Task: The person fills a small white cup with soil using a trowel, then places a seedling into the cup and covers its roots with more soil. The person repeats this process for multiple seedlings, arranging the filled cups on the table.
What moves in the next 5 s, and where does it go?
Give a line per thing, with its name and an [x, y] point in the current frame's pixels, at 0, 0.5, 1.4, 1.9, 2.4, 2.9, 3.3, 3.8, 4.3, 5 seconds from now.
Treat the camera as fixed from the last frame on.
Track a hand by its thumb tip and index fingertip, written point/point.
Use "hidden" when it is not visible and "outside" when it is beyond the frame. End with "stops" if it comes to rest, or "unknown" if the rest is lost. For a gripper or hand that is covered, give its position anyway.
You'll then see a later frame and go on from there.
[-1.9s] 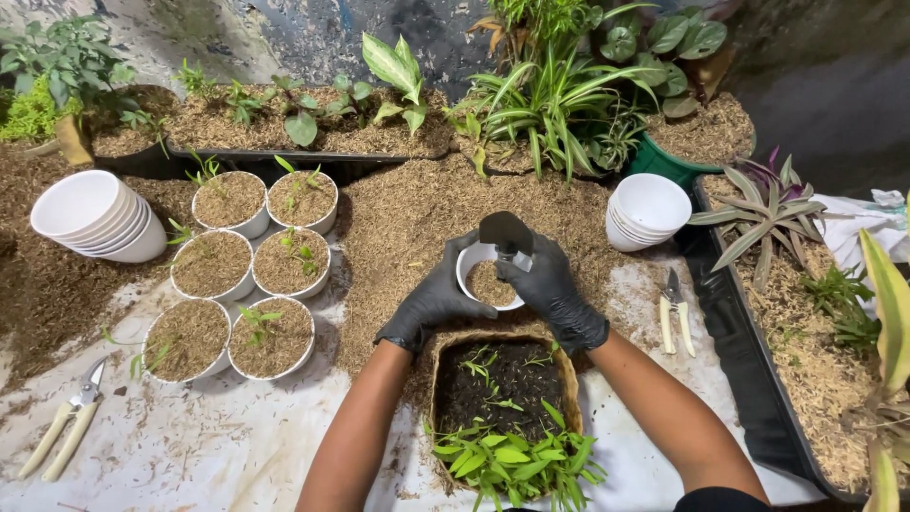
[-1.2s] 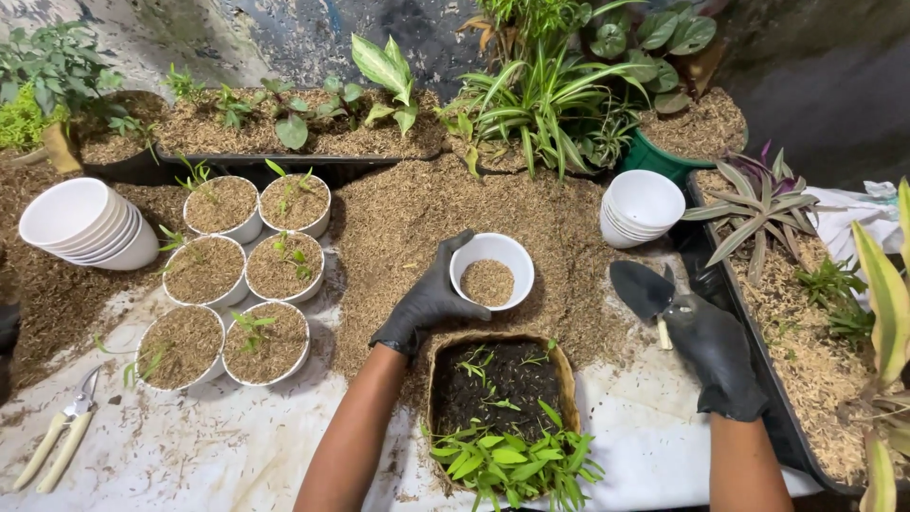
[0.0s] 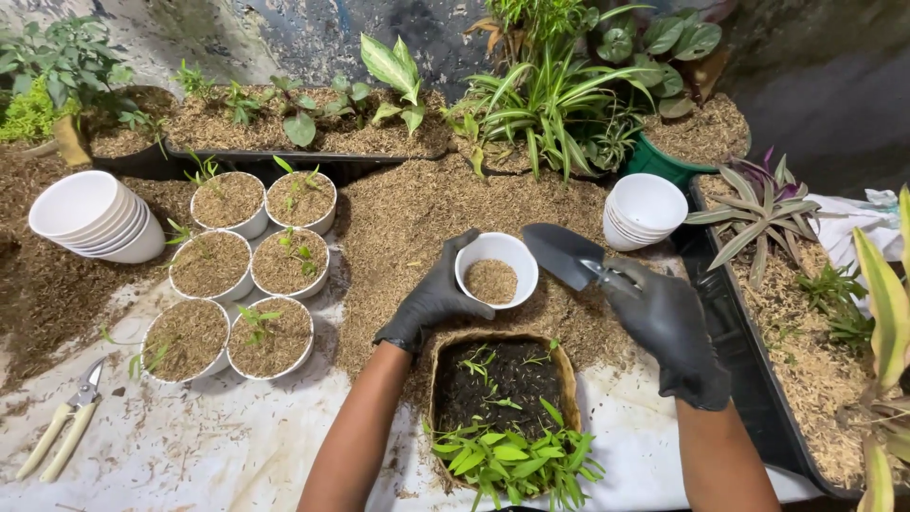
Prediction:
black hand trowel: [587, 266] [658, 330] [577, 270] [659, 299] [637, 309] [583, 271] [666, 321] [631, 332] [609, 286] [660, 312]
right hand: [604, 300]/[601, 276] [669, 335]/[662, 337] [595, 293]/[591, 275] [660, 309]/[667, 302] [648, 321]/[647, 310] [601, 288]/[604, 269] [687, 323]/[677, 325] [637, 352]/[638, 337] [626, 310]/[621, 291] [663, 326]/[666, 315]

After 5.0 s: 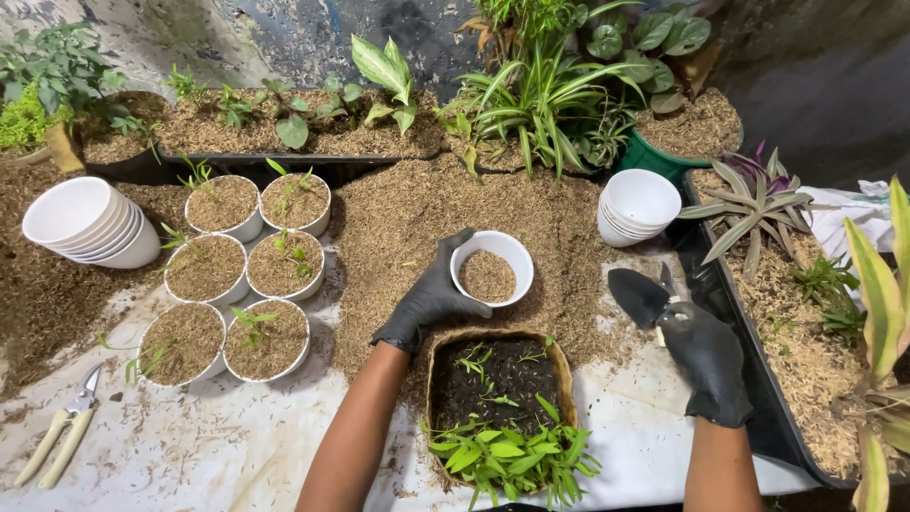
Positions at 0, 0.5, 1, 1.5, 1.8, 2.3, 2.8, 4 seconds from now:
black hand trowel: [655, 307] [640, 299] [571, 268] [651, 297] [628, 307] [598, 279] [611, 192] [508, 232]
right hand: [659, 321]/[661, 310] [650, 315]/[651, 304] [595, 292]/[591, 274] [655, 307]/[661, 298] [640, 325]/[639, 312] [624, 294]/[619, 281] [577, 245]/[586, 219] [471, 252]/[482, 236]

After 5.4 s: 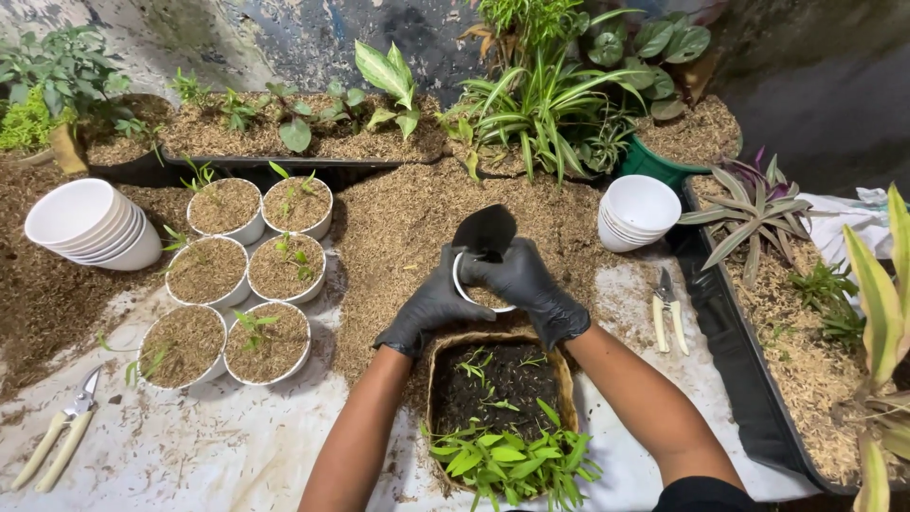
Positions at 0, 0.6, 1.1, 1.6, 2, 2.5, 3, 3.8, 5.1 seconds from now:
black hand trowel: [483, 242] [501, 268] [534, 264] [520, 265] [541, 253] [524, 247] [489, 259] [512, 232] [520, 260]
right hand: [449, 271]/[456, 255] [483, 293]/[482, 278] [499, 283]/[501, 264] [493, 290]/[495, 261] [515, 267]/[516, 244] [488, 258]/[496, 240] [472, 284]/[471, 263] [478, 234]/[486, 220] [497, 278]/[495, 253]

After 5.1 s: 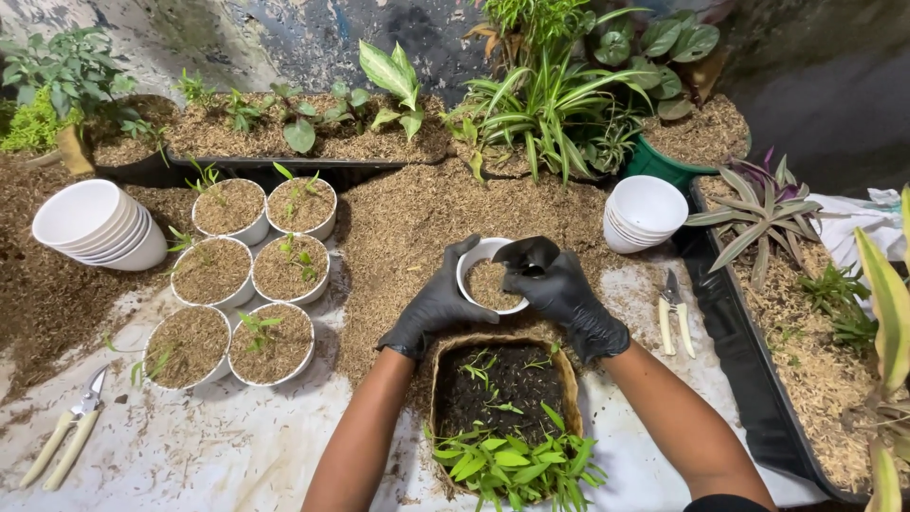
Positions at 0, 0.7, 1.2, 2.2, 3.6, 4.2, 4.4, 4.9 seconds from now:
black hand trowel: [525, 262] [640, 262] [652, 306] [578, 272] [594, 278] [653, 303] [628, 315] [620, 290]
right hand: [501, 280]/[500, 255] [629, 289]/[628, 283] [653, 322]/[657, 311] [601, 292]/[593, 275] [623, 298]/[618, 281] [664, 310]/[656, 306] [637, 327]/[639, 318] [640, 313]/[637, 292]

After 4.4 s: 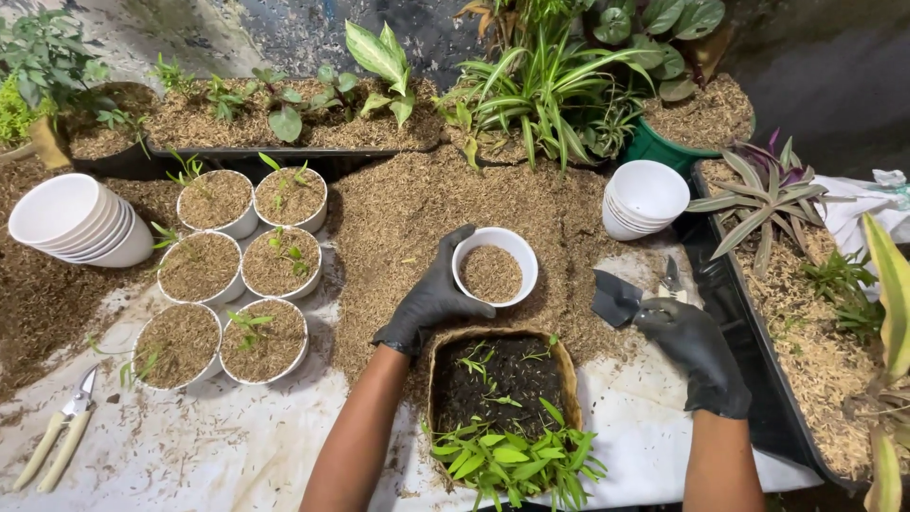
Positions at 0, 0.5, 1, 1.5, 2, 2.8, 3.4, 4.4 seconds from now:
black hand trowel: [628, 306] [621, 282] [637, 274] [646, 301] [627, 306] [617, 265] [628, 316] [625, 263]
right hand: [638, 318]/[640, 309] [642, 306]/[639, 283] [646, 293]/[651, 279] [656, 319]/[654, 302] [634, 323]/[634, 307] [624, 288]/[630, 271] [631, 336]/[628, 324] [637, 283]/[641, 270]

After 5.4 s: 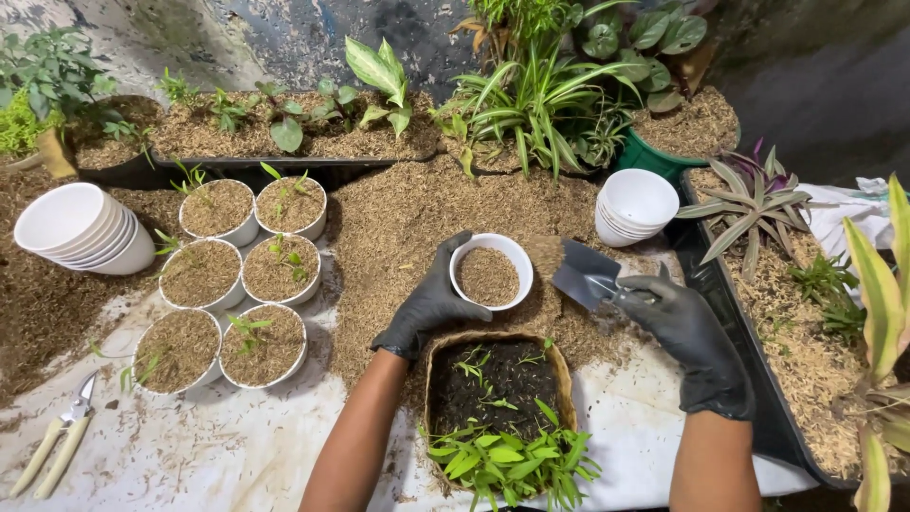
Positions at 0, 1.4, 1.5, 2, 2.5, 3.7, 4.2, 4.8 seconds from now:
black hand trowel: [597, 282] [520, 222] [517, 224] [506, 215] [477, 236] [539, 256] [509, 262] [534, 252]
right hand: [616, 305]/[613, 279] [492, 242]/[500, 226] [484, 243]/[494, 226] [466, 239]/[477, 222] [454, 266]/[455, 249] [498, 280]/[507, 259] [479, 284]/[486, 267] [504, 272]/[505, 247]

